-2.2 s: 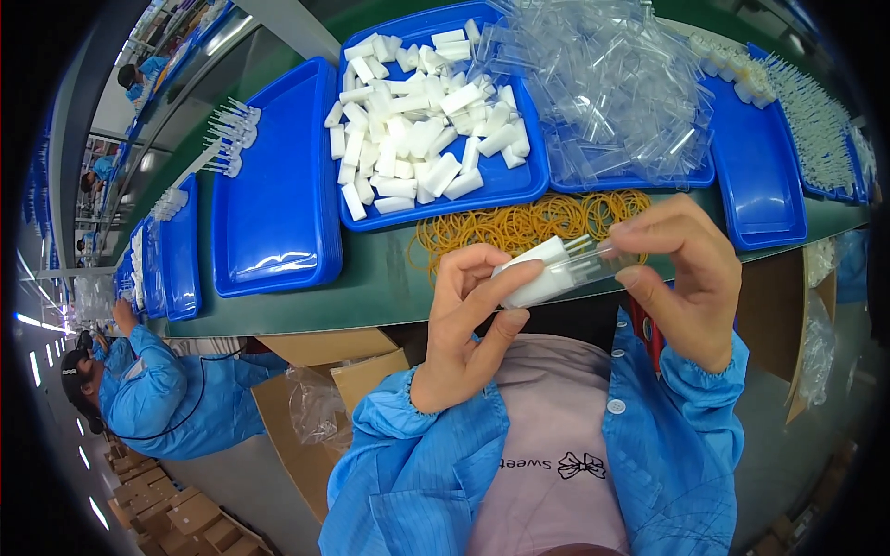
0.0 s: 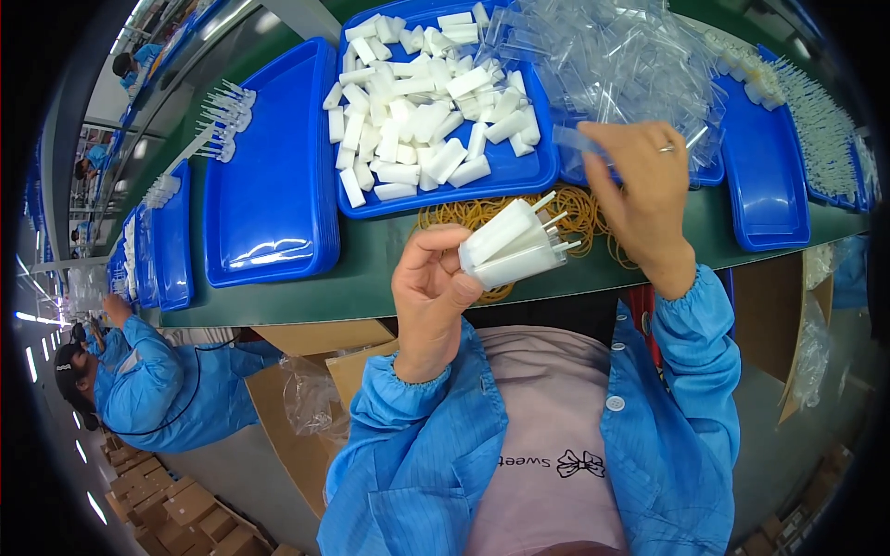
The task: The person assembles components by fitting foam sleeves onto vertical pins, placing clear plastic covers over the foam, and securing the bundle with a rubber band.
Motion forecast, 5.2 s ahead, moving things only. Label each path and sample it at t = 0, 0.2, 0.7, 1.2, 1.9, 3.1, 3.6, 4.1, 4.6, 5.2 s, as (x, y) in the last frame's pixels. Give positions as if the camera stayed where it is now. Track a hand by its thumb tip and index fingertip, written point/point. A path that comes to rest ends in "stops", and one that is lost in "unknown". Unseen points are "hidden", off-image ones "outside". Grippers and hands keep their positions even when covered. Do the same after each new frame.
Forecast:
pin base bundle with white foam sleeves: (509, 246) (518, 248) (539, 259) (562, 270) (570, 261) (516, 249) (518, 244) (538, 261) (543, 266) (549, 271)
clear plastic cover: (581, 142) (627, 157) (628, 227) (613, 243) (600, 262) hidden hidden hidden hidden hidden
clear plastic cover: hidden hidden hidden hidden hidden hidden (627, 178) (642, 224) (619, 236) (632, 275)
left hand: (477, 282)/(460, 234) (497, 290)/(469, 238) (523, 306)/(493, 255) (544, 315)/(556, 267) (543, 312)/(502, 235) (489, 294)/(466, 239) (499, 285)/(462, 216) (531, 311)/(501, 257) (539, 318)/(513, 264) (541, 318)/(537, 268)
right hand: (592, 162)/(586, 135) (661, 160)/(650, 139) (665, 198)/(646, 193) (633, 214)/(620, 210) (628, 237)/(622, 232) (600, 219)/(602, 191) (654, 182)/(650, 168) (674, 211)/(668, 189) (654, 215)/(648, 195) (664, 273)/(664, 241)

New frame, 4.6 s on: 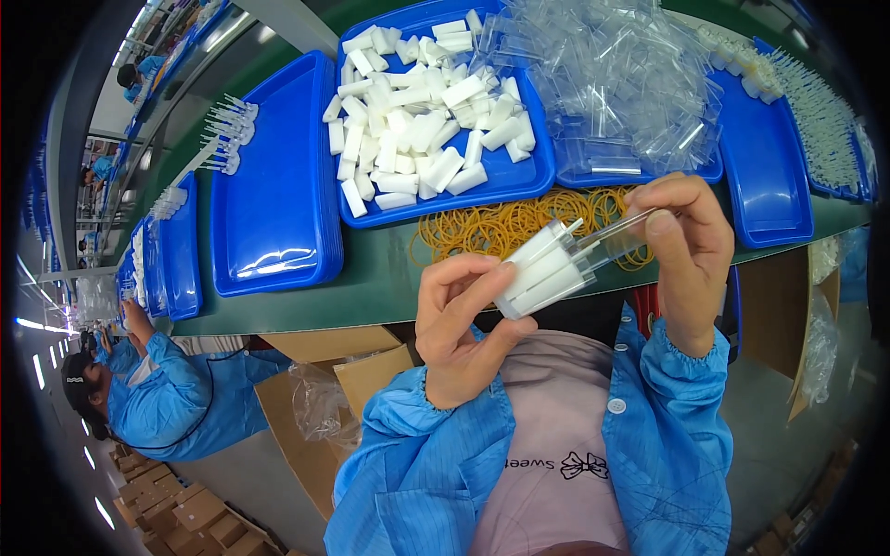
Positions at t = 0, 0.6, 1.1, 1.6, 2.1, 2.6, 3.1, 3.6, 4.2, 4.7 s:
pin base bundle with white foam sleeves: (541, 271) (546, 276) (552, 271) (573, 293) (566, 271) (582, 275) (579, 283) (571, 275) (395, 273) (411, 273)
clear plastic cover: (615, 239) (627, 279) (640, 277) (644, 278) (620, 256) (598, 225) (590, 263) hidden hidden hidden
left hand: (538, 322)/(510, 270) (540, 322)/(533, 273) (537, 318)/(550, 274) (559, 337)/(567, 294) (560, 328)/(558, 270) (569, 272)/(591, 235) (539, 253)/(597, 247) (542, 236)/(601, 242) (363, 260)/(391, 223) (383, 267)/(415, 229)
right hand: (649, 217)/(643, 197) (659, 276)/(659, 243) (664, 286)/(669, 241) (664, 264)/(664, 231) (639, 239)/(640, 221) (611, 294)/(631, 187) (588, 311)/(586, 215) (581, 308)/(583, 232) (594, 239)/(601, 236) (587, 228)/(590, 227)

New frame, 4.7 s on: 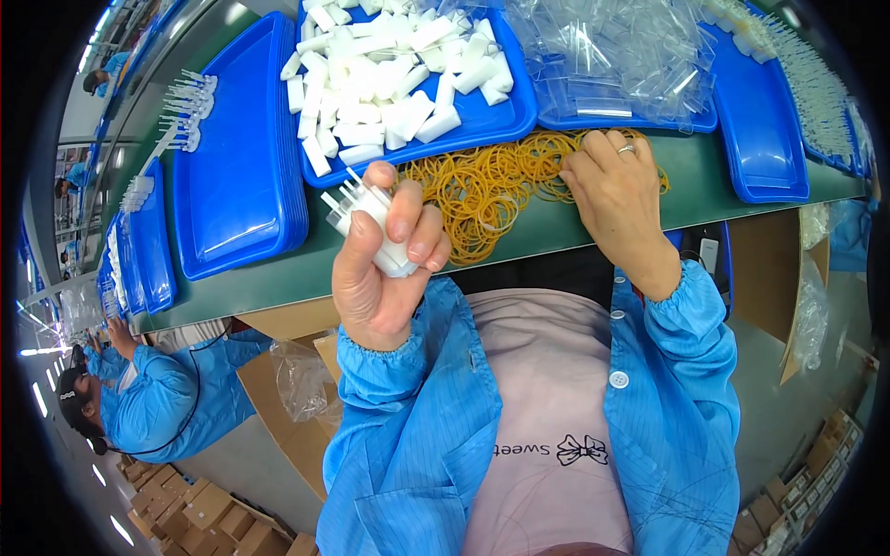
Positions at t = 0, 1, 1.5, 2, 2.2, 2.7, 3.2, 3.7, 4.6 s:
pin base bundle with white foam sleeves: (375, 229) (566, 219) (509, 217) (536, 268) (553, 260) (563, 236) (566, 256) (567, 273) (744, 114)
yellow rubber band: hidden (637, 161) (557, 246) (580, 265) (535, 250) (553, 254) (566, 270) (566, 298) (742, 109)
left hand: (342, 224)/(378, 180) (595, 238)/(582, 190) (576, 261)/(552, 188) (423, 228)/(568, 179) (540, 284)/(544, 146) (574, 274)/(538, 149) (553, 311)/(505, 153) (555, 339)/(519, 208) (457, 273)/(484, 160)
right hand: (573, 175)/(576, 174) (664, 163)/(647, 169) (612, 282)/(620, 256) (641, 301)/(625, 199) (568, 311)/(559, 231) (570, 291)/(574, 236) (577, 323)/(610, 194) (578, 331)/(614, 213) (736, 129)/(753, 93)

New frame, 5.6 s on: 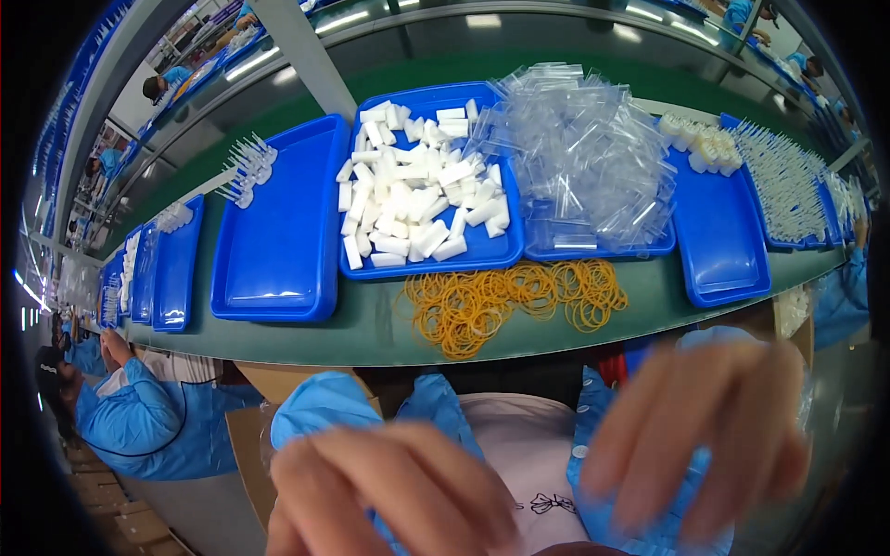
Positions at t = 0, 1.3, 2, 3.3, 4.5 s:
round plastic base with pins: hidden hidden hidden (336, 342) (440, 355)
white foam sleeve: hidden hidden hidden (438, 224) (487, 291)
left hand: outside outside (263, 226)/(258, 207) (335, 355)/(322, 337) (432, 354)/(430, 343)

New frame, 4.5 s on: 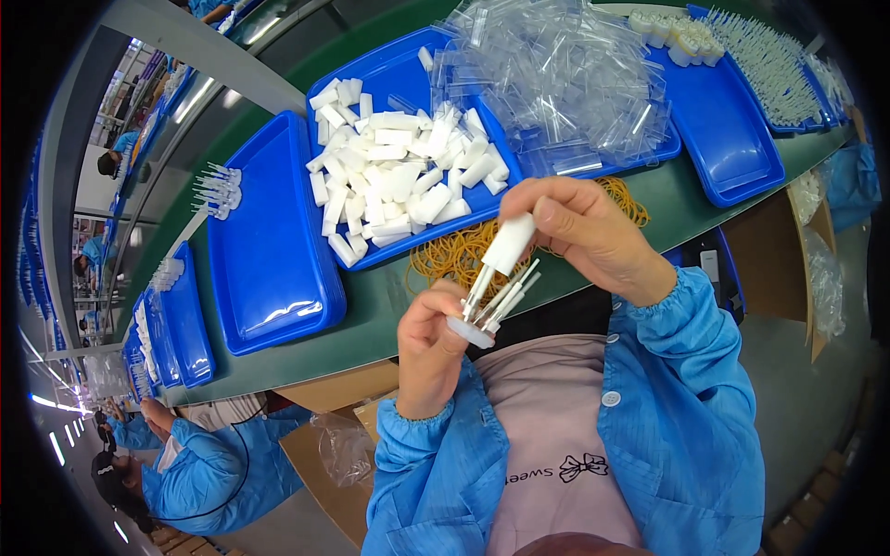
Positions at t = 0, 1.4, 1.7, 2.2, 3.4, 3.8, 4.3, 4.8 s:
round plastic base with pins: (474, 325) (443, 317) (447, 316) (438, 319) (464, 327) (469, 325) (457, 307) (448, 297)
white foam sleeve: (509, 243) (459, 291) (463, 288) (459, 291) (493, 292) (503, 305) (482, 282) (467, 271)
white foam sleeve: (477, 171) (452, 183) (455, 195) (446, 196) (469, 280) (478, 299) (459, 276) (454, 268)
white foam sleeve: hidden hidden hidden hidden (457, 184) (457, 184) (475, 177) (472, 184)
left hand: (466, 327)/(460, 315) (438, 324)/(422, 309) (440, 325)/(430, 309) (425, 328)/(420, 306) (466, 336)/(407, 317) (471, 331)/(417, 311) (450, 317)/(437, 300) (437, 306)/(430, 289)
right hand: (536, 214)/(505, 206) (458, 152)/(451, 172) (457, 160)/(449, 186) (467, 179)/(440, 171) (491, 257)/(465, 232) (506, 282)/(488, 273) (489, 194)/(471, 172) (485, 174)/(475, 169)

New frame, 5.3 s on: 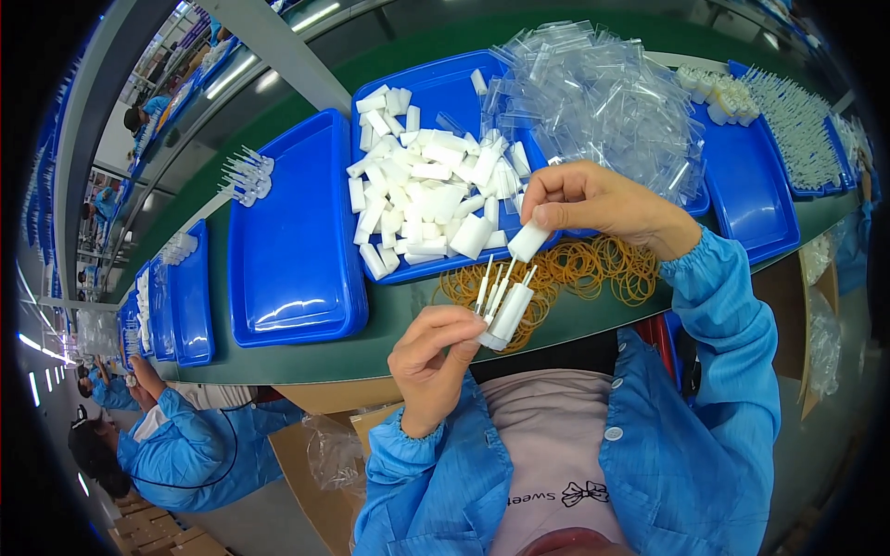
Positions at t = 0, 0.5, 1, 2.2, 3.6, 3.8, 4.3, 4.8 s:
round plastic base with pins: (489, 332) (501, 334) (484, 335) (482, 349) (503, 357) (496, 360) (485, 332) (464, 329)
white foam sleeve: (528, 239) (521, 294) (488, 308) hidden hidden hidden hidden hidden
white foam sleeve: (471, 236) (471, 236) (469, 237) (505, 283) (517, 331) (512, 335) (490, 313) (472, 304)
left hand: (477, 335)/(477, 323) (492, 339)/(494, 326) (475, 344)/(468, 325) (464, 370)/(484, 351) (489, 380)/(506, 363) (494, 365)/(457, 341) (471, 335)/(459, 323) (450, 336)/(445, 326)
right hand: (535, 218)/(525, 222) (527, 274)/(531, 268) (502, 249)/(493, 232) (512, 274)/(511, 270) (525, 308)/(522, 313) (520, 324)/(516, 330) (490, 281)/(487, 261) (470, 240)/(451, 228)

